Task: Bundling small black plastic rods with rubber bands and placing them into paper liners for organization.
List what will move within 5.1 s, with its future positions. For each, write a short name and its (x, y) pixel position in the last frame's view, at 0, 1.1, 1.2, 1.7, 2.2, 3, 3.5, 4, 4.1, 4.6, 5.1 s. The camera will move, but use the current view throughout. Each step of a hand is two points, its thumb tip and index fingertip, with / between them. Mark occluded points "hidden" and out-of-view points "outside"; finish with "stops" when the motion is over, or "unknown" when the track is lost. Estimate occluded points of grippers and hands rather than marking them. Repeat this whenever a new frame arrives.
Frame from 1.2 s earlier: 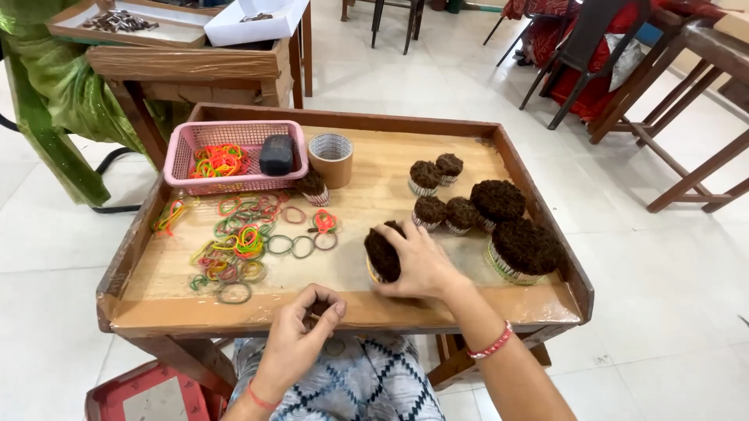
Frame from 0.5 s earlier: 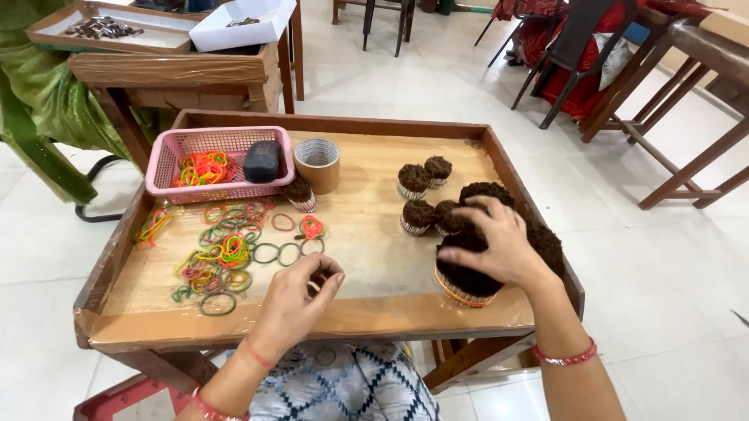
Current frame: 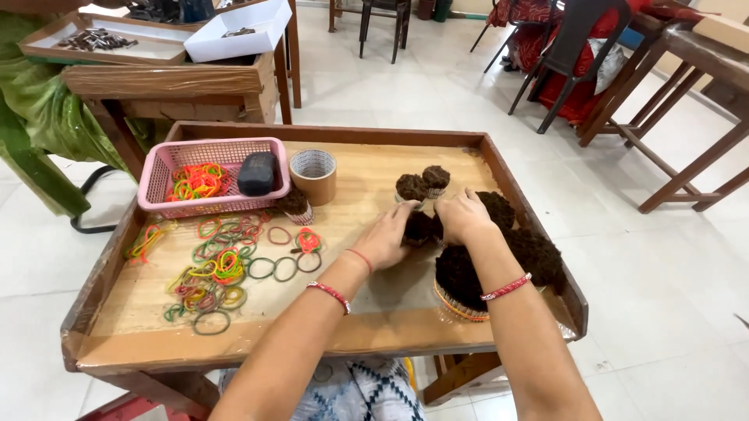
small dark bundle in paper liner: (418, 228) (318, 255) (317, 257) (318, 258) (306, 257) (318, 269) (310, 267) (308, 269) (307, 269) (304, 272) (291, 276)
small dark bundle in paper liner: (439, 228) (367, 257) (365, 268) (357, 294) (346, 293) (344, 298) (349, 312) (345, 301) (350, 306) (331, 297) (325, 302)
small dark bundle in paper liner: (410, 189) (350, 223) (344, 233) (351, 246) (347, 252) (352, 261) (354, 264) (356, 266) (359, 264) (342, 261) (343, 263)
left hand: (410, 245)/(417, 203) (314, 277)/(311, 231) (308, 279)/(308, 232) (315, 282)/(304, 232) (281, 282)/(275, 230) (334, 323)/(306, 234) (398, 258)/(380, 206) (366, 251)/(352, 204) (373, 267)/(354, 215) (342, 319)/(301, 241) (273, 242)/(276, 231)
right hand: (447, 236)/(439, 212) (368, 231)/(350, 205) (365, 239)/(348, 217) (361, 326)/(377, 228) (354, 324)/(374, 231) (341, 326)/(375, 242) (336, 329)/(363, 251) (340, 328)/(375, 245) (336, 327)/(370, 245) (339, 323)/(374, 242) (343, 311)/(382, 243)

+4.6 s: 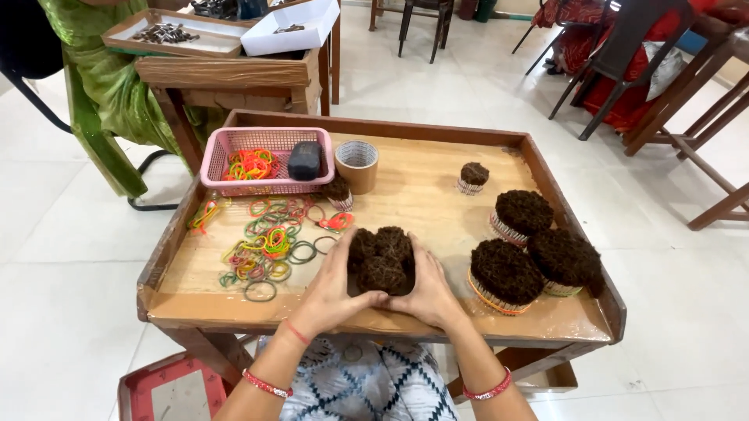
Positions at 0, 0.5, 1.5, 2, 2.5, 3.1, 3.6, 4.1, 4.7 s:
small dark bundle in paper liner: (364, 247) (357, 247) (357, 247) (357, 247) (357, 247) (357, 247) (372, 229) stops
small dark bundle in paper liner: (383, 274) (376, 278) (376, 275) (376, 275) (376, 275) (376, 275) (386, 256) stops
small dark bundle in paper liner: (393, 243) (395, 244) (395, 244) (395, 244) (395, 244) (395, 244) (403, 230) stops
orange rubber band: hidden (336, 220) (294, 216) (355, 298) (378, 298) (380, 274) stops
left hand: (387, 298)/(352, 225) (323, 226)/(326, 216) (277, 210)/(276, 196) (301, 300)/(307, 287) (331, 248)/(349, 220) (340, 227)/(359, 203) (346, 234)/(360, 221) (348, 237)/(353, 223) (379, 284)/(361, 202)
right hand: (380, 305)/(416, 234) (386, 292)/(424, 234) (312, 199)/(298, 199) (425, 293)/(418, 283) (418, 296)/(418, 225) (409, 279)/(425, 205) (402, 274)/(406, 226) (400, 276)/(404, 229) (390, 282)/(413, 217)

